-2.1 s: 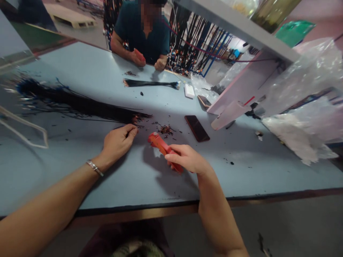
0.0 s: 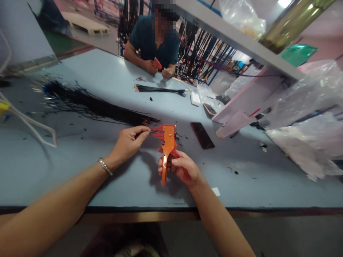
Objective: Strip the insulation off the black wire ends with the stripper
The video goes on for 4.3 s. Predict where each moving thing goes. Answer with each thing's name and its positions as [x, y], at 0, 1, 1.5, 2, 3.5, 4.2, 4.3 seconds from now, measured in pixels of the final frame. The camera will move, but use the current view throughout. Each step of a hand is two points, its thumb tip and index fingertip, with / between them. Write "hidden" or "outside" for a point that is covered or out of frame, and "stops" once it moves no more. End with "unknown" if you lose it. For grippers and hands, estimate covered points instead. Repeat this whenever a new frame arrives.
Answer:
right hand: [172, 162]/[161, 152] [171, 165]/[160, 153] [169, 169]/[159, 155] [167, 174]/[160, 157] [164, 170]/[163, 159] [163, 167]/[162, 160] [162, 167]/[162, 163]

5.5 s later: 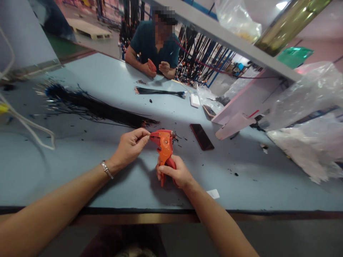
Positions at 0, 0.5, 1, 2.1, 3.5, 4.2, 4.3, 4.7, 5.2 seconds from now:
orange and red wire stripper: [166, 151] [166, 150] [166, 149] [168, 148] [169, 147] [156, 154] [154, 155] [154, 155] [159, 150]
left hand: [150, 136]/[150, 141] [150, 136]/[151, 139] [150, 135]/[150, 138] [148, 137]/[146, 140] [151, 141]/[148, 146] [158, 146]/[156, 146] [158, 147]/[155, 145] [158, 148]/[156, 146] [161, 147]/[158, 148]
right hand: [158, 168]/[159, 167] [157, 167]/[160, 168] [158, 164]/[161, 165] [164, 165]/[160, 156] [161, 164]/[161, 157] [163, 164]/[162, 147] [163, 164]/[161, 148] [164, 164]/[162, 148] [166, 162]/[165, 146]

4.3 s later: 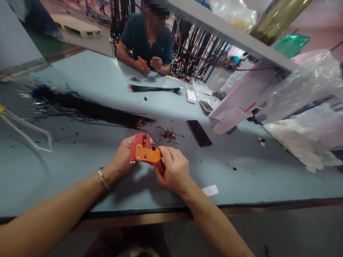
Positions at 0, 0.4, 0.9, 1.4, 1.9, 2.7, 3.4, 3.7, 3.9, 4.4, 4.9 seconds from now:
orange and red wire stripper: [150, 155] [150, 155] [154, 150] [155, 150] [156, 148] [179, 137] [183, 137] [155, 152] [149, 157] [163, 143] [164, 149]
single black wire: hidden hidden hidden hidden [143, 146] [147, 137] [147, 136] [138, 130] [139, 130] [142, 129] [144, 133]
left hand: [153, 146]/[151, 145] [153, 148]/[151, 145] [156, 147]/[153, 148] [160, 150]/[155, 151] [158, 149]/[157, 150] [148, 138]/[147, 141] [146, 137]/[145, 141] [138, 131]/[139, 136] [138, 132]/[138, 137] [140, 131]/[143, 132] [141, 135]/[143, 137]
right hand: [159, 164]/[157, 147] [160, 163]/[158, 148] [162, 162]/[161, 146] [164, 162]/[162, 149] [164, 160]/[162, 152] [175, 151]/[168, 142] [178, 155]/[169, 141] [164, 164]/[157, 148] [163, 163]/[157, 147] [166, 157]/[165, 141] [167, 167]/[157, 159]

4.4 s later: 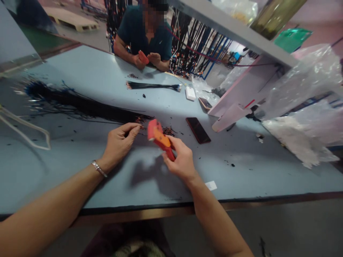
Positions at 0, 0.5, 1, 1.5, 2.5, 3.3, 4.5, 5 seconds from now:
orange and red wire stripper: [162, 140] [163, 146] [163, 146] [165, 146] [162, 147] [164, 148] [163, 146] [165, 145]
single black wire: [141, 126] [142, 131] [145, 132] [146, 133] [145, 132] [145, 133] [142, 145] [144, 147]
left hand: [139, 128]/[142, 129] [139, 132]/[142, 135] [144, 134]/[146, 136] stops
right hand: [165, 154]/[164, 138] [166, 164]/[156, 156] [165, 163]/[156, 157] [163, 160]/[160, 160] [162, 163]/[155, 159] [160, 161]/[160, 162] [155, 160]/[161, 166] [162, 155]/[164, 158]

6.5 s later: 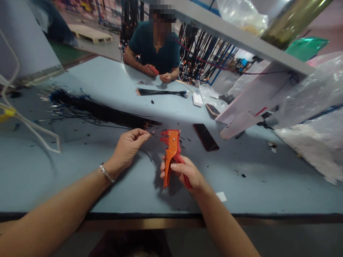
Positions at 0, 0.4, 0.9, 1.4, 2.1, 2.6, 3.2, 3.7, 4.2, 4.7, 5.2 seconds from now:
orange and red wire stripper: [173, 151] [172, 150] [173, 149] [159, 157] [159, 156] [160, 155] [162, 154] [162, 150] [164, 149] [183, 146] [179, 148]
single black wire: [145, 151] [148, 154] [152, 160] [157, 169] [157, 168] [156, 167] [156, 169] [155, 169] [154, 170] [154, 166] [150, 160]
left hand: [151, 135]/[149, 137] [150, 137]/[150, 141] [157, 145]/[155, 149] [159, 147]/[156, 145] [164, 152]/[160, 149] [165, 154]/[163, 152] [166, 154]/[163, 154] [165, 155]/[163, 154] [165, 149]/[161, 153] [161, 144]/[158, 147] [157, 139]/[154, 141]
right hand: [171, 165]/[166, 159] [167, 166]/[165, 157] [169, 167]/[165, 159] [169, 169]/[167, 150] [171, 165]/[169, 149] [172, 164]/[170, 149] [172, 163]/[169, 154] [172, 162]/[169, 155] [172, 160]/[170, 155] [184, 156]/[174, 148] [178, 166]/[169, 155]

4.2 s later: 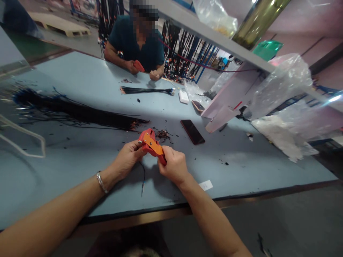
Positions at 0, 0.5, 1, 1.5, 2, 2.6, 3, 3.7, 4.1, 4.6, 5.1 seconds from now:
orange and red wire stripper: [153, 146] [170, 142] [166, 144] [162, 149] [159, 153] [155, 154] [162, 147] [158, 150] stops
single black wire: [144, 168] [143, 164] [139, 158] [135, 159] [131, 160] [133, 158] [131, 159] [139, 136] stops
left hand: [153, 147]/[149, 151] [149, 142]/[147, 145] [145, 137]/[142, 139] [142, 139]/[142, 138] [141, 137]/[140, 137] [139, 134]/[141, 138] [142, 136]/[144, 138] [138, 137]/[140, 140] stops
right hand: [162, 157]/[160, 152] [172, 151]/[162, 145] [166, 161]/[157, 152] [165, 159]/[154, 154] [161, 162]/[152, 159] [160, 165]/[148, 160] [166, 158]/[154, 150] [164, 163]/[149, 156] [161, 168]/[148, 158] [159, 174]/[149, 160] [159, 177]/[150, 161]

